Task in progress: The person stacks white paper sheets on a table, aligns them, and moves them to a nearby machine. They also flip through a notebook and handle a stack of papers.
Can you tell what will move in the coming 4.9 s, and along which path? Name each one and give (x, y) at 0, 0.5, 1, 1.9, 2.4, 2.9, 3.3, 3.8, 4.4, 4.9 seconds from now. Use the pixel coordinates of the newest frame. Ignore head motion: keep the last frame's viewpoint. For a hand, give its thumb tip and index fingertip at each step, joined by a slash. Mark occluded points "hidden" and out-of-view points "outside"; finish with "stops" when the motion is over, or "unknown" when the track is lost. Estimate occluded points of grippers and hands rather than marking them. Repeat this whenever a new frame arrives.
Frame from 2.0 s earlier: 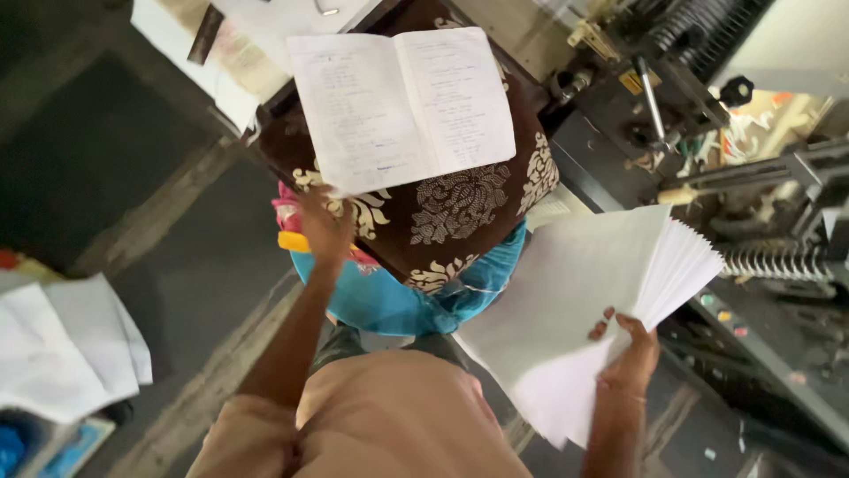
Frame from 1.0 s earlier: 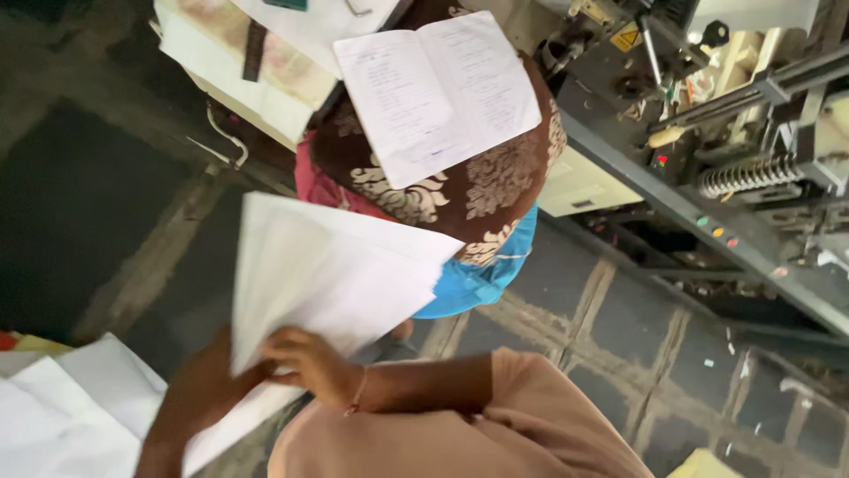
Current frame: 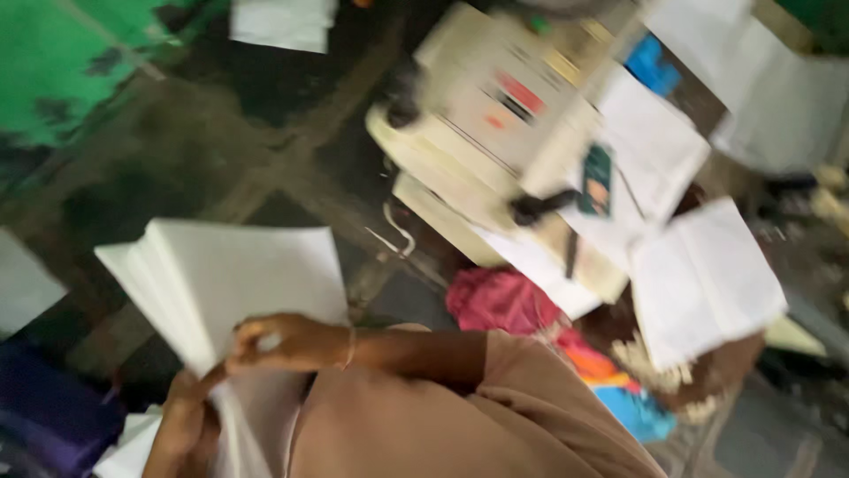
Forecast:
stack of white sheets with handle slots: (239, 312) (181, 12) outside outside outside (673, 32) (670, 34) (660, 35) (704, 3) outside
left hand: (213, 361)/(226, 345) (213, 8)/(226, 5) outside outside outside outside outside outside outside outside
right hand: (237, 367)/(238, 359) (197, 5)/outside outside outside outside (654, 76)/(652, 92) (661, 73)/(661, 87) (619, 49)/(621, 77) (702, 32)/(691, 49) outside/(702, 5)

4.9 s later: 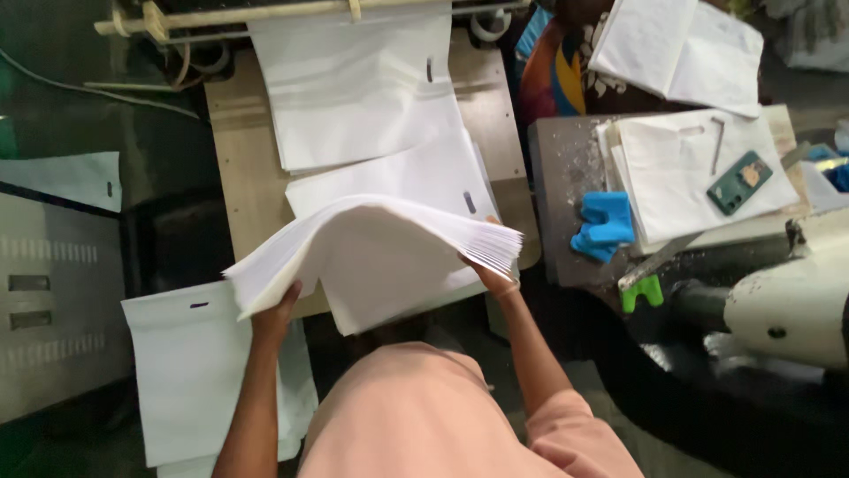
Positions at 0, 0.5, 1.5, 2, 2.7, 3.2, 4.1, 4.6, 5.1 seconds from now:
stack of white sheets with handle slots: (374, 239) (392, 231) (397, 258) (396, 261) (390, 246) (363, 249) (390, 256) (400, 251) (374, 276)
left hand: (299, 285)/(286, 274) (297, 242)/(287, 237) (339, 297)/(325, 291) (328, 296)/(321, 295) (319, 262)/(313, 254) (275, 288)/(263, 274) (318, 269)/(299, 270) (329, 281)/(313, 283) (315, 330)/(299, 323)
right hand: (462, 247)/(469, 230) (489, 209)/(502, 196) (479, 256)/(496, 238) (478, 288)/(499, 274) (457, 250)/(473, 238) (445, 266)/(451, 257) (455, 250)/(454, 237) (467, 240)/(457, 234) (440, 292)/(443, 273)

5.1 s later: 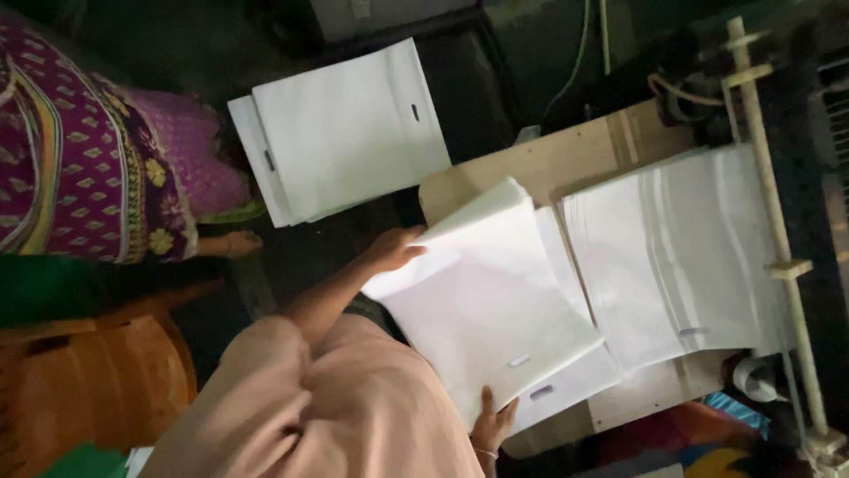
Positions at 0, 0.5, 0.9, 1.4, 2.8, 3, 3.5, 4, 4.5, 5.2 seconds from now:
stack of white sheets with handle slots: (480, 299) (329, 114) (350, 136) (345, 107) stops
thick stack of white sheets with handle slots: (557, 352) (557, 352) (557, 352) (559, 318) (575, 368) (569, 372) (561, 367) (567, 369) (653, 407) (640, 388)
left hand: (422, 251)/(424, 230) (252, 160)/(242, 158) (303, 186)/(281, 183) (441, 254)/(435, 246) (450, 273)/(448, 263) (445, 279)/(442, 261) (425, 292)/(421, 282) (473, 274)/(472, 259) (483, 267)/(482, 247) (520, 245)/(520, 227)
right hand: (485, 383)/(500, 378) (422, 142)/(433, 132) (436, 178)/(445, 167) (545, 390)/(555, 397) (517, 422)/(509, 413) (509, 424)/(499, 420) (493, 421)/(496, 421) (516, 404)/(510, 411) (552, 430)/(574, 439) (572, 434)/(576, 418)

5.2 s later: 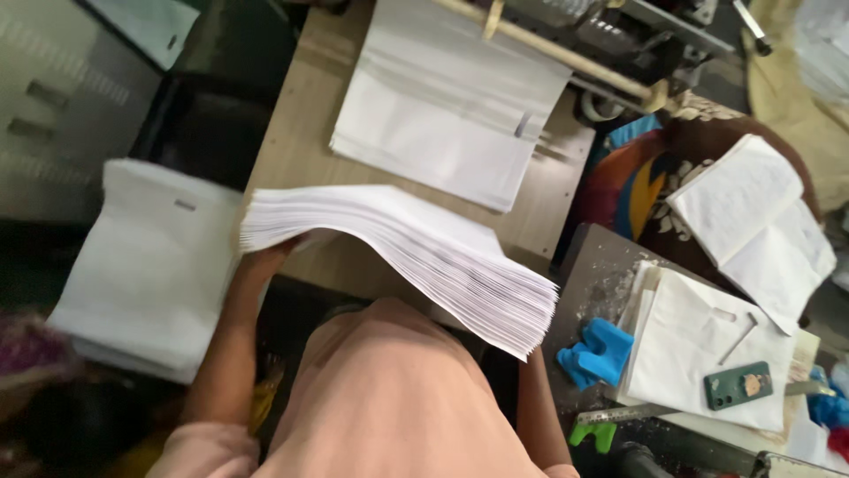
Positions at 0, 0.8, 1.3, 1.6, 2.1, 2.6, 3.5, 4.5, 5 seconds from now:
thick stack of white sheets with handle slots: (398, 252) (417, 219) (424, 210) (432, 208) (440, 191) (451, 191) (427, 203) (415, 219) (356, 222)
left hand: (305, 225)/(297, 212) (306, 185)/(297, 175) (320, 178)/(312, 167) (334, 187)/(326, 173) (337, 171)/(326, 157) (368, 183)/(358, 172) (340, 189)/(324, 175) (385, 193)/(370, 205) (327, 187)/(327, 194)
right hand: (502, 294)/(501, 278) (528, 268)/(523, 254) (527, 270)/(522, 254) (526, 268)/(521, 254) (556, 243)/(564, 217) (566, 237)/(573, 209) (510, 241)/(521, 217) (453, 220)/(445, 198) (484, 250)/(483, 254)

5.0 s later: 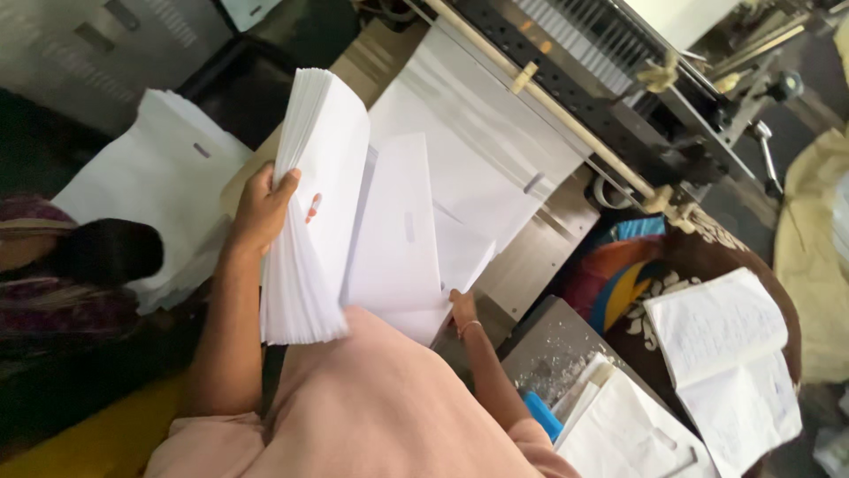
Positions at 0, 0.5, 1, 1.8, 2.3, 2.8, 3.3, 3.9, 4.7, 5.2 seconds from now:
thick stack of white sheets with handle slots: (316, 212) (298, 191) (279, 187) (285, 179) (305, 203) (290, 216) (224, 166) (218, 163) (241, 175) (234, 200)
thin batch of white sheets: hidden hidden hidden hidden hidden hidden (457, 146) (457, 146) (460, 146) (423, 170)
left hand: (298, 170)/(298, 178) (284, 161)/(283, 159) (272, 178)/(259, 155) (292, 164)/(281, 138) (302, 192)/(284, 163) (283, 208)/(266, 160) (171, 175)/(142, 123) (181, 168)/(144, 124) (226, 181)/(181, 146) (242, 198)/(197, 169)
right hand: (448, 289)/(448, 293) (433, 278)/(444, 273) (406, 304)/(422, 311) (398, 321)/(417, 304) (314, 260)/(329, 210) (279, 301)/(275, 223) (506, 245)/(505, 248) (537, 242)/(523, 244) (520, 204)/(520, 219) (406, 257)/(401, 224)

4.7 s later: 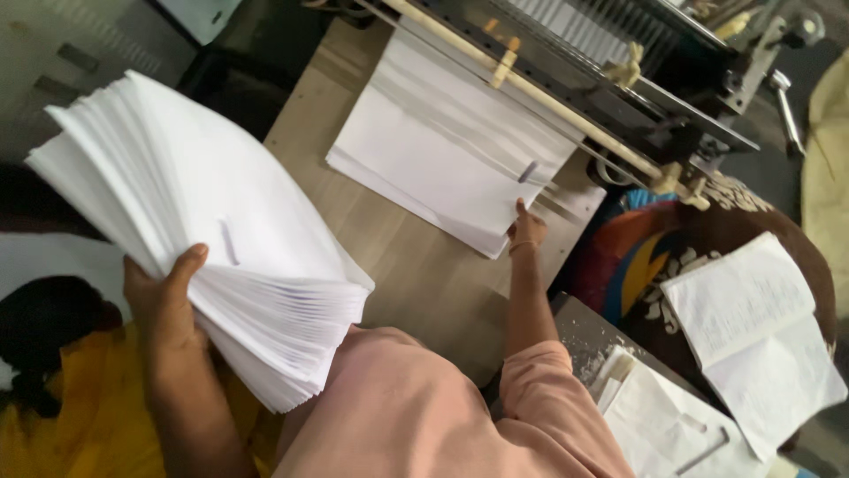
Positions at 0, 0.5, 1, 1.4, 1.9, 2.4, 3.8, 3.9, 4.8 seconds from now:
thick stack of white sheets with handle slots: (219, 239) (215, 273) (217, 295) (241, 290) (252, 279) (261, 264) (253, 250) (252, 247) (236, 250)
thin batch of white sheets: (448, 143) (407, 199) (287, 248) (302, 253) (300, 244) (307, 238) (299, 228) (299, 227) (292, 233)
left hand: (203, 253)/(151, 222) (221, 272)/(171, 246) (227, 292)/(183, 263) (245, 281)/(205, 250) (223, 259)/(213, 237) (225, 254)/(204, 235) (228, 245)/(204, 217) (217, 244)/(206, 212) (202, 233)/(193, 214)
right hand: (520, 195)/(522, 210) (402, 298)/(392, 262) (283, 329)/(246, 254) (282, 321)/(265, 249) (263, 303)/(280, 219) (277, 282)/(283, 220) (268, 250)/(273, 204) (266, 248)/(272, 202) (271, 240)/(267, 205)

